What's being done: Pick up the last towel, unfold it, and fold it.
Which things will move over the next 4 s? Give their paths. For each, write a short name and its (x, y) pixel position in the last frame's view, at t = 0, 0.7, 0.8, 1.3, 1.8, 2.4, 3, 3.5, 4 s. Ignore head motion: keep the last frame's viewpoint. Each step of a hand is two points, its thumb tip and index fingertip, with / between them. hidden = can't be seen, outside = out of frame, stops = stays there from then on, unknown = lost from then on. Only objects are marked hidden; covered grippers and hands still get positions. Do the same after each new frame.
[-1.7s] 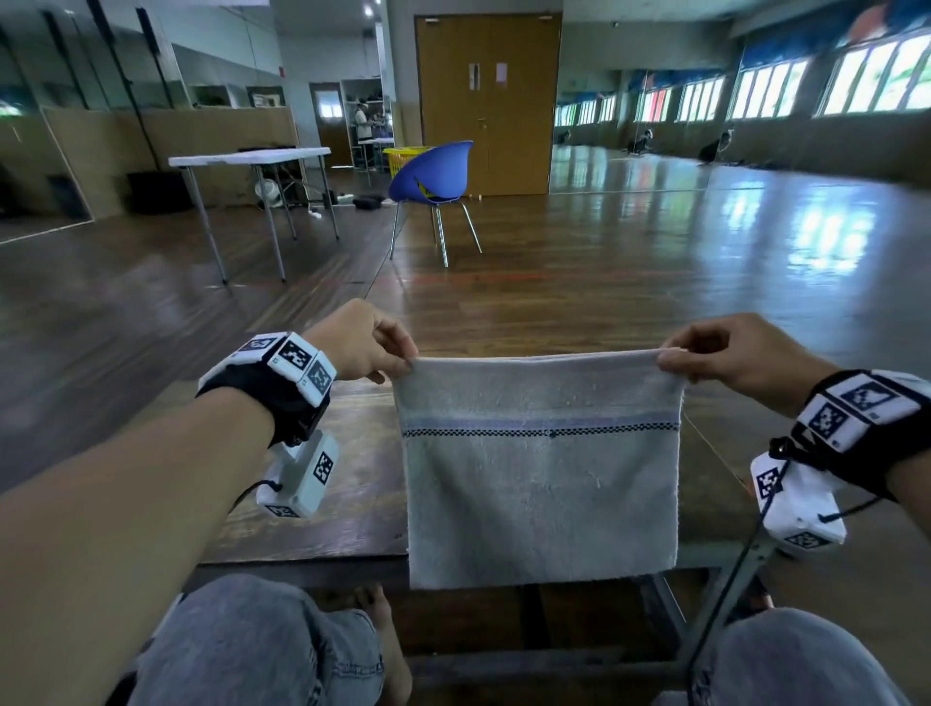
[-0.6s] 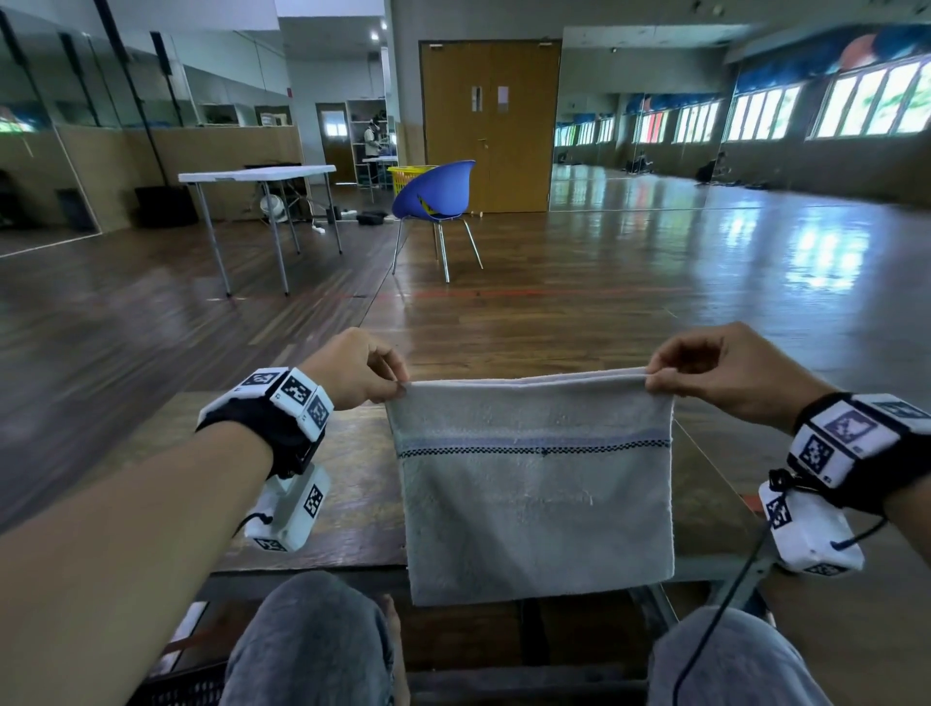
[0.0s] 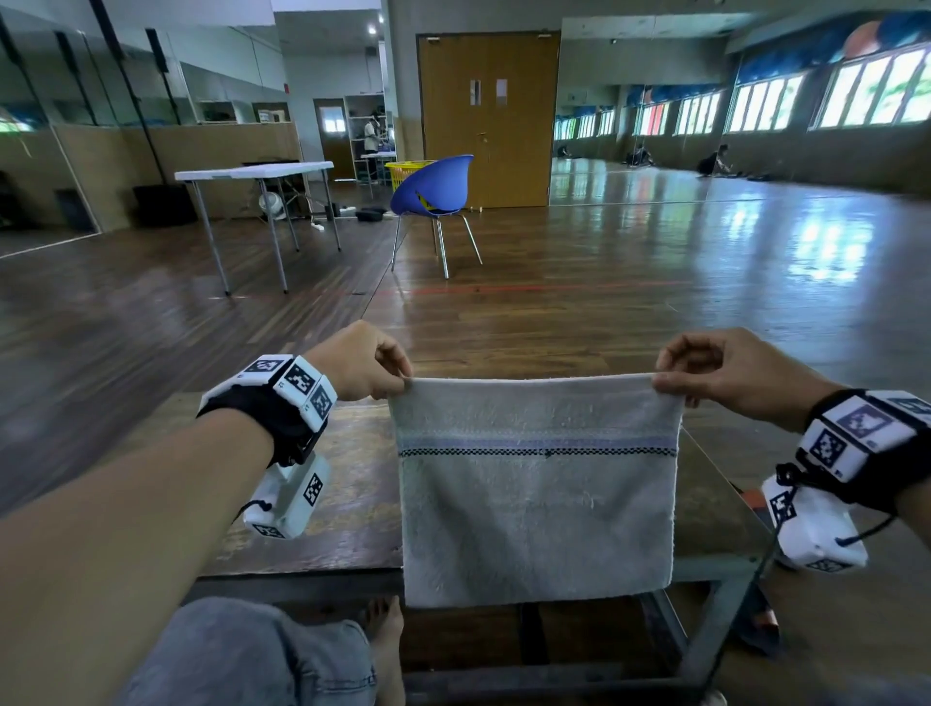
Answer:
white towel with checkered stripe: (538, 489) (539, 460) (536, 406) (537, 397) (531, 509) (526, 497) (530, 504) (528, 481) (520, 450)
left hand: (400, 389)/(406, 384) (414, 346)/(414, 354) (406, 293)/(409, 297) (413, 380)/(406, 381) (420, 479)/(418, 484) (430, 456)/(425, 458) (430, 467)/(427, 467) (430, 434)/(438, 436) (436, 475)/(422, 461)
right hand: (656, 386)/(660, 380) (651, 352)/(662, 357) (657, 300)/(662, 303) (660, 389)/(663, 389) (627, 473)/(629, 477) (597, 455)/(602, 459) (613, 460)/(618, 463) (612, 431)/(606, 435) (625, 481)/(619, 469)

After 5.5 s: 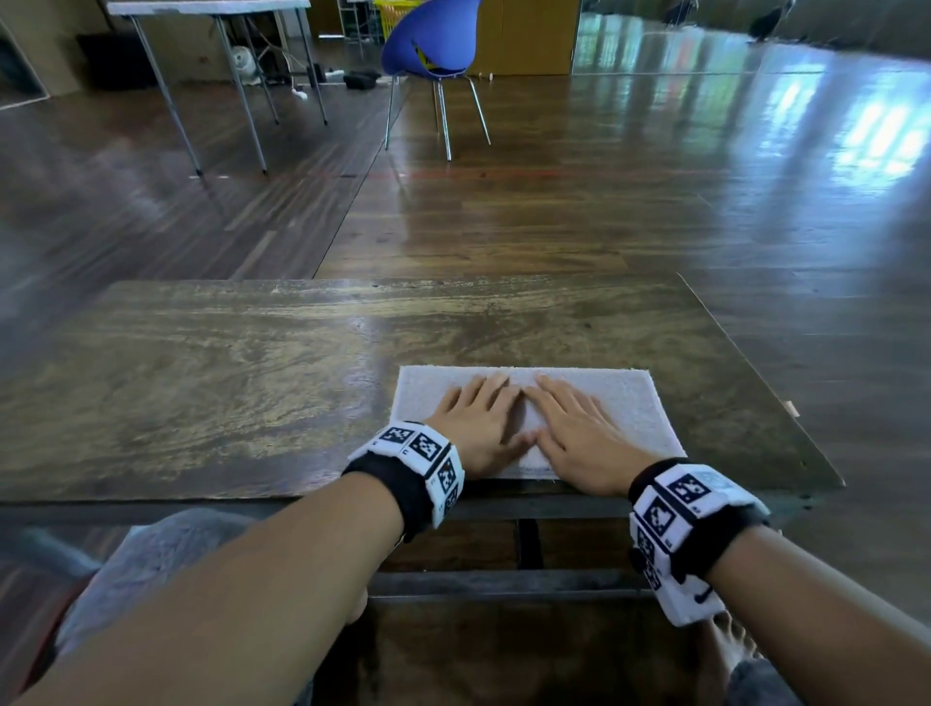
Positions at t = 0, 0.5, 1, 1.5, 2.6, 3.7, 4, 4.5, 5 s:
white towel with checkered stripe: (532, 415) (524, 423) (528, 416) (559, 417) (565, 434) (540, 425) (536, 419) (540, 419) (559, 440)
left hand: (534, 434)/(517, 387) (479, 451)/(452, 380) (477, 447)/(436, 385) (493, 442)/(492, 447) (518, 396)/(493, 418) (591, 466)/(580, 415) (598, 450)/(579, 455) (622, 461)/(617, 464) (559, 436)/(550, 388)
right hand: (532, 427)/(524, 386) (564, 430)/(594, 376) (549, 463)/(548, 412) (582, 545)/(543, 427) (607, 400)/(612, 420) (620, 447)/(620, 454) (618, 449)/(618, 458) (644, 430)/(610, 415) (556, 417)/(548, 394)

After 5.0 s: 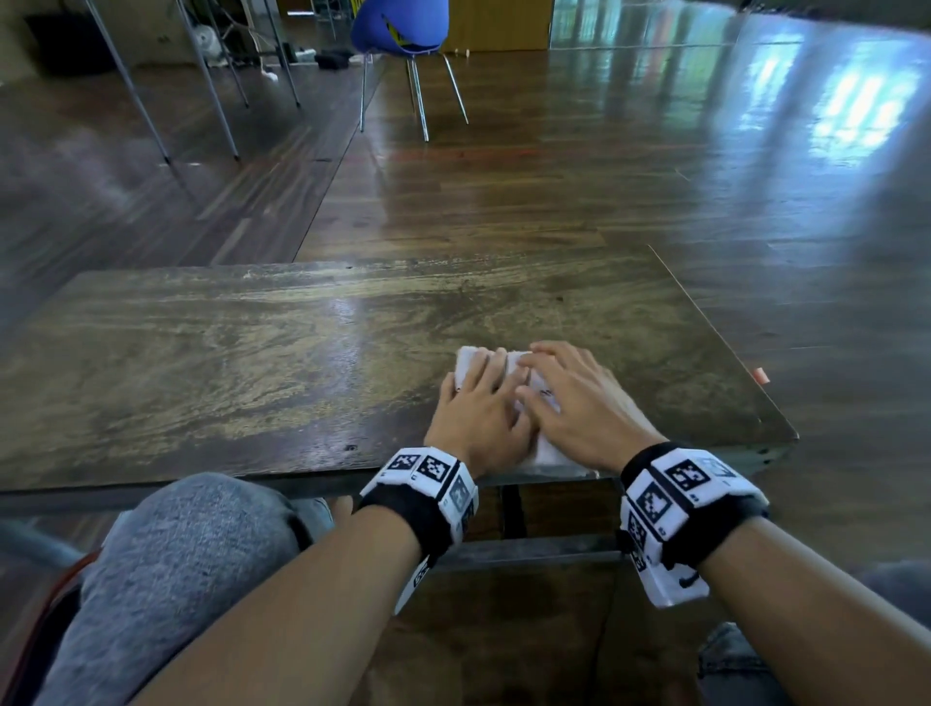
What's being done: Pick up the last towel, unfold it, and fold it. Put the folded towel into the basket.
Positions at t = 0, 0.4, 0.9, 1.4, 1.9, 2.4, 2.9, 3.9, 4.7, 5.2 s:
white towel with checkered stripe: (529, 408) (517, 413) (519, 414) (523, 413) (530, 410) (547, 411) (550, 396) outside outside outside
left hand: (529, 404)/(521, 358) (501, 386)/(492, 350) (478, 385)/(477, 350) (475, 381)/(462, 359) (508, 381)/(468, 395) (522, 382)/(480, 380) (544, 364)/(529, 358) outside outside outside
right hand: (524, 385)/(518, 364) (523, 391)/(537, 350) (555, 392)/(574, 355) (567, 393)/(587, 356) (565, 391)/(592, 374) (608, 389)/(607, 404) (594, 355)/(616, 367) outside outside outside

